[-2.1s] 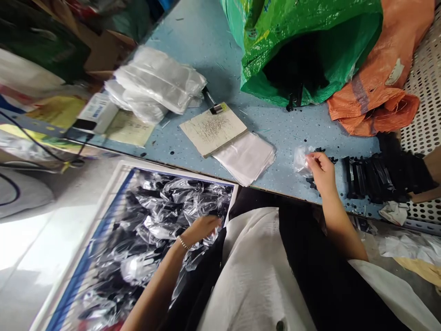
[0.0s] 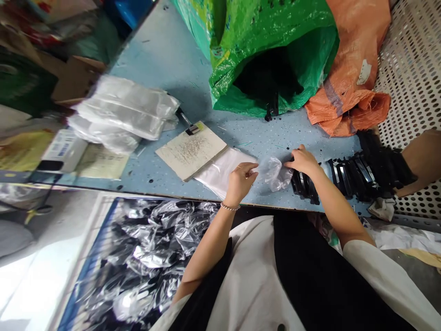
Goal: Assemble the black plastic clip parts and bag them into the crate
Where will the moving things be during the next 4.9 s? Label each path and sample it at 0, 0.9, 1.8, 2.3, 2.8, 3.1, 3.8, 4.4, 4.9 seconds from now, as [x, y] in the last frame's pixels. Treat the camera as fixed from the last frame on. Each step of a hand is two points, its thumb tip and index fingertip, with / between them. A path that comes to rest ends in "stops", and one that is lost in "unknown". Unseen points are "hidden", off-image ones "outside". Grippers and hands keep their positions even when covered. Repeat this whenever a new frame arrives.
black plastic clip parts: [292, 165] [277, 163] hidden hidden hidden hidden hidden hidden hidden
black plastic clip parts: [310, 188] [310, 188] [310, 188] [296, 174] [284, 173] [266, 173] [256, 184] [238, 177] hidden
small clear plastic bag: [274, 173] [275, 163] hidden hidden hidden hidden hidden hidden hidden
small clear plastic bag: hidden hidden hidden [229, 173] [236, 172] [235, 171] [235, 172] [243, 167] hidden
left hand: [255, 173]/[259, 167] [267, 181]/[267, 156] unknown
right hand: [284, 163]/[290, 159] [277, 171]/[280, 156] [252, 194]/[244, 190] [297, 180]/[292, 174] [292, 183]/[292, 178] [275, 184]/[276, 182] [269, 193]/[264, 194] [249, 186]/[251, 188] [258, 179]/[253, 173]

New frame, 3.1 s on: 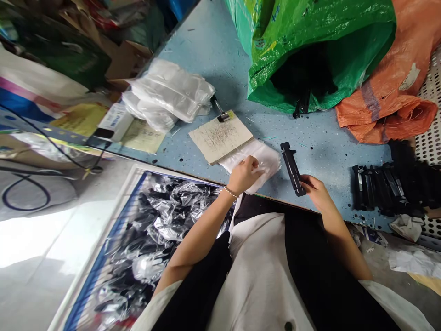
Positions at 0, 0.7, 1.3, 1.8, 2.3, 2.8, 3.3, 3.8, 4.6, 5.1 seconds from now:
black plastic clip parts: [292, 169] [281, 178] [267, 168] hidden hidden hidden hidden hidden hidden hidden
small clear plastic bag: [258, 164] [258, 164] [269, 160] hidden hidden hidden hidden hidden hidden hidden
scribbled beige notepad: [220, 137] [220, 137] [220, 137] [220, 137] [220, 137] [220, 137] [225, 131] [229, 127] [229, 130] [227, 130]
left hand: [261, 172]/[259, 167] [251, 167]/[254, 165] [268, 193]/[283, 178] unknown
right hand: [297, 182]/[296, 181] [291, 190]/[284, 190] [271, 180]/[272, 182] [278, 174]/[274, 168] [251, 156]/[246, 153] [236, 171]/[229, 160] [235, 172]/[229, 160] [235, 171]/[230, 160] [249, 143]/[246, 141] [196, 210]/[205, 207]

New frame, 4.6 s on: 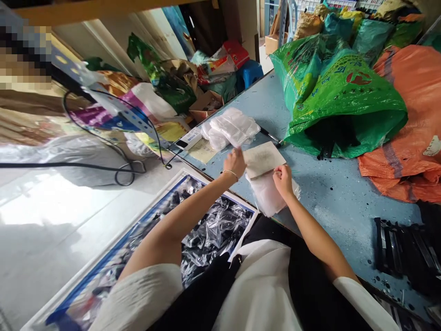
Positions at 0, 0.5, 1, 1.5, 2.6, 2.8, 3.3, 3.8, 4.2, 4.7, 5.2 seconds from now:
black plastic clip parts: hidden hidden hidden [339, 161] [345, 180] [340, 182] [333, 182] [335, 213] [357, 192] stops
black plastic clip parts: hidden hidden hidden hidden hidden hidden hidden hidden [344, 154] [332, 190] [317, 181]
left hand: [250, 161]/[246, 154] [334, 212]/[334, 214] [323, 198]/[324, 199] [328, 167]/[321, 170] [334, 185]/[325, 173] [331, 186]/[323, 174] [328, 176]/[324, 174] [329, 212]/[330, 206] [324, 163]/[329, 166] [335, 176]/[334, 177] [320, 175]/[315, 174]
right hand: [277, 173]/[275, 170] [244, 211]/[243, 212] [316, 143]/[311, 145] [336, 177]/[327, 185] [333, 178]/[336, 195] [333, 182]/[333, 192] [313, 212]/[316, 217] [354, 142]/[349, 142] [341, 167]/[334, 174] [340, 175]/[340, 181] [316, 201]/[321, 206]

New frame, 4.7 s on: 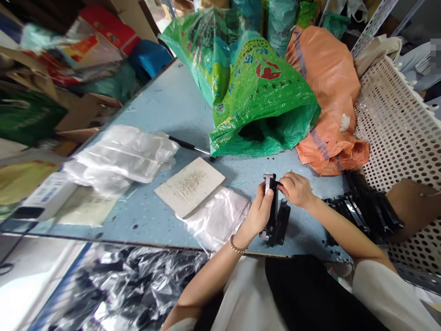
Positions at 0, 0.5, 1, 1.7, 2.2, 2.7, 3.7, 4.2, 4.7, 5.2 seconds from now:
black plastic clip parts: [270, 204] [257, 194] [271, 221] [275, 223] stops
black plastic clip parts: hidden hidden hidden [260, 198] [249, 195] [266, 217] [274, 221] stops
black plastic clip parts: hidden hidden hidden hidden hidden hidden [253, 205] [245, 206] [262, 219] [265, 223]
left hand: [270, 187]/[272, 183] [260, 183]/[256, 181] [266, 202]/[266, 190] [267, 188]/[263, 192] [257, 187]/[248, 184] [263, 210]/[260, 196] [259, 195]/[262, 194] [251, 200]/[245, 192] [257, 212]/[256, 198] [257, 187]/[262, 179]
right hand: [276, 182]/[279, 185] [264, 213]/[272, 212] [254, 128]/[255, 128] [269, 176]/[267, 182] [261, 191]/[263, 196] [261, 126]/[260, 123] [263, 191]/[265, 192] [259, 182]/[259, 187] unknown

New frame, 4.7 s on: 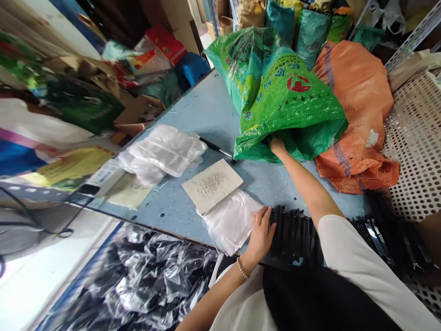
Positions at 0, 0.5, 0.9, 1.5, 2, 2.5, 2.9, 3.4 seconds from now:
black plastic clip parts: hidden [274, 199] [273, 219] [258, 264] [252, 294] [275, 249] [290, 243] [264, 247]
left hand: [270, 222]/[270, 207] [277, 199]/[280, 190] [279, 219]/[277, 220] [269, 254]/[268, 262] [272, 289]/[268, 300] [245, 240]/[248, 228] [237, 230]/[236, 230] [231, 237]/[229, 230]

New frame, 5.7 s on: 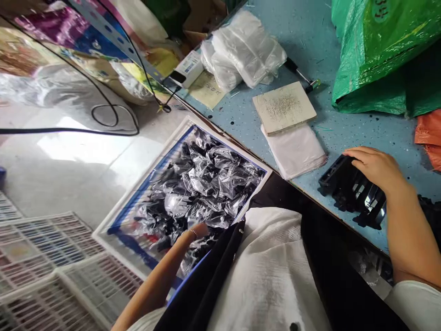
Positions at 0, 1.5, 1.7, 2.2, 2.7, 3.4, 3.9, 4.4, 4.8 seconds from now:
black plastic clip parts: [347, 187] [347, 187] [347, 187] [347, 187] [341, 187] [333, 175] [311, 168] [314, 170] [317, 166]
black plastic clip parts: [335, 175] [310, 166] [313, 165] hidden hidden hidden hidden hidden hidden
small clear plastic bag: [296, 150] [299, 152] [302, 147] [237, 187] hidden hidden hidden hidden hidden
small clear plastic bag: hidden hidden hidden [298, 151] [298, 151] [299, 152] [319, 151] [320, 152] [323, 164]
left hand: [233, 205]/[232, 203] [288, 147]/[298, 138] [296, 159]/[316, 150] [246, 214]/[249, 210] [246, 190]/[243, 195] [297, 149]/[294, 148] [304, 180]/[332, 172] [294, 180]/[317, 172] [305, 200]/[330, 199]
right hand: [355, 158]/[343, 153] [314, 185]/[308, 187] [311, 178]/[306, 182] [335, 185]/[326, 175] [360, 176]/[348, 169] [333, 192]/[330, 195] [311, 183]/[310, 185] [316, 191]/[311, 190] [313, 184]/[312, 185]

